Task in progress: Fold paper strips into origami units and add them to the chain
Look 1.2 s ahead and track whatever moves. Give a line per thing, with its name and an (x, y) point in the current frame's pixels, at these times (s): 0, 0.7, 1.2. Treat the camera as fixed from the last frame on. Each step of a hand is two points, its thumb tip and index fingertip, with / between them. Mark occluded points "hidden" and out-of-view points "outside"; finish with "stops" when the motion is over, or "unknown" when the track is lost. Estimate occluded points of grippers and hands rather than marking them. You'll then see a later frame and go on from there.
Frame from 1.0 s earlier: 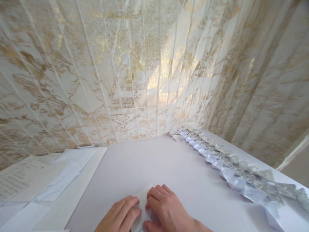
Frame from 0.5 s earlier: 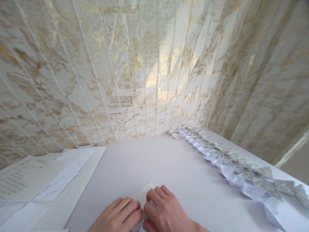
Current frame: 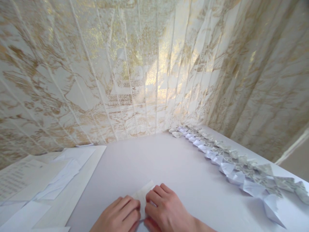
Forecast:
right hand: (144, 219)/(150, 216) (157, 208)/(146, 216) (155, 214)/(150, 222)

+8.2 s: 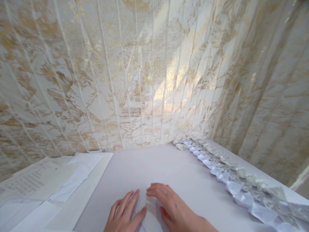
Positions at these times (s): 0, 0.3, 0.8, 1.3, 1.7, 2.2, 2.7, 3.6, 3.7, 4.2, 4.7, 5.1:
folded white printed paper: (150, 208) (145, 211) (147, 214) (144, 217) (147, 213) (142, 210) (141, 212) (141, 218) (140, 218) (140, 214) (142, 204) (143, 209)
left hand: (135, 213)/(143, 207) (137, 220)/(144, 208) unknown
right hand: (166, 214)/(146, 201) (156, 226)/(145, 215) (164, 224)/(145, 211) (156, 216)/(148, 223) (155, 215)/(154, 223) (150, 216)/(147, 222) (148, 213)/(148, 213) (162, 212)/(153, 203) (161, 212)/(152, 202) (156, 211)/(149, 196) (150, 203)/(149, 207) (153, 211)/(149, 215)

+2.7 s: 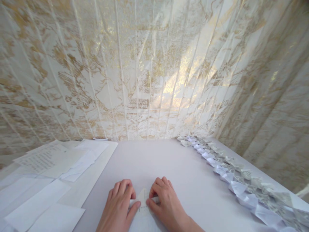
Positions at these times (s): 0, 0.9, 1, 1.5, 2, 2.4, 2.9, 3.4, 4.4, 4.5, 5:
folded white printed paper: (143, 199) (143, 204) (143, 204) (143, 200) (146, 192) (146, 196) (146, 194) stops
left hand: (135, 201)/(135, 203) (126, 202)/(133, 201) (126, 198)/(134, 195) (134, 209)/(143, 199) (138, 195)/(139, 194) (137, 209)/(142, 204) (137, 199)/(137, 204) (137, 197)/(138, 203) (133, 199)/(139, 196) stops
right hand: (150, 201)/(151, 201) (164, 201)/(155, 192) (164, 201)/(155, 192) (158, 200)/(152, 186) (154, 192)/(153, 195) (155, 200)/(151, 202) (157, 195)/(156, 200) (161, 190)/(162, 195) (150, 201)/(144, 202) (150, 202)/(144, 202) (161, 200)/(157, 201)

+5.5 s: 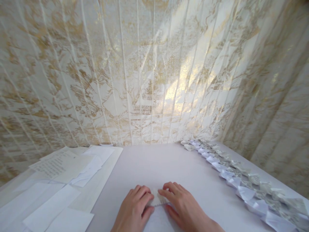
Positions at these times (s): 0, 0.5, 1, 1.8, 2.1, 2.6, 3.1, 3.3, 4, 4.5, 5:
folded white printed paper: (156, 198) (152, 195) (151, 184) (154, 188) (153, 189) (149, 197) (155, 191) (155, 196) (155, 194) (154, 194) (156, 195)
left hand: (149, 208)/(155, 204) (149, 198)/(151, 190) (154, 183)/(154, 182) (154, 189)/(154, 182) (154, 191)/(151, 177) (151, 196)/(153, 181) (151, 191)/(150, 177) (150, 186)/(151, 186) (155, 192)/(154, 192) (155, 194)/(150, 199) (153, 191)/(151, 197)
right hand: (172, 205)/(158, 196) (161, 202)/(153, 199) (154, 191)/(150, 199) (159, 191)/(154, 195) (158, 190)/(150, 183) (158, 198)/(146, 191) (162, 188)/(154, 190) (162, 193)/(153, 201) (160, 186)/(162, 196) (159, 189)/(158, 193) (161, 187)/(158, 189)

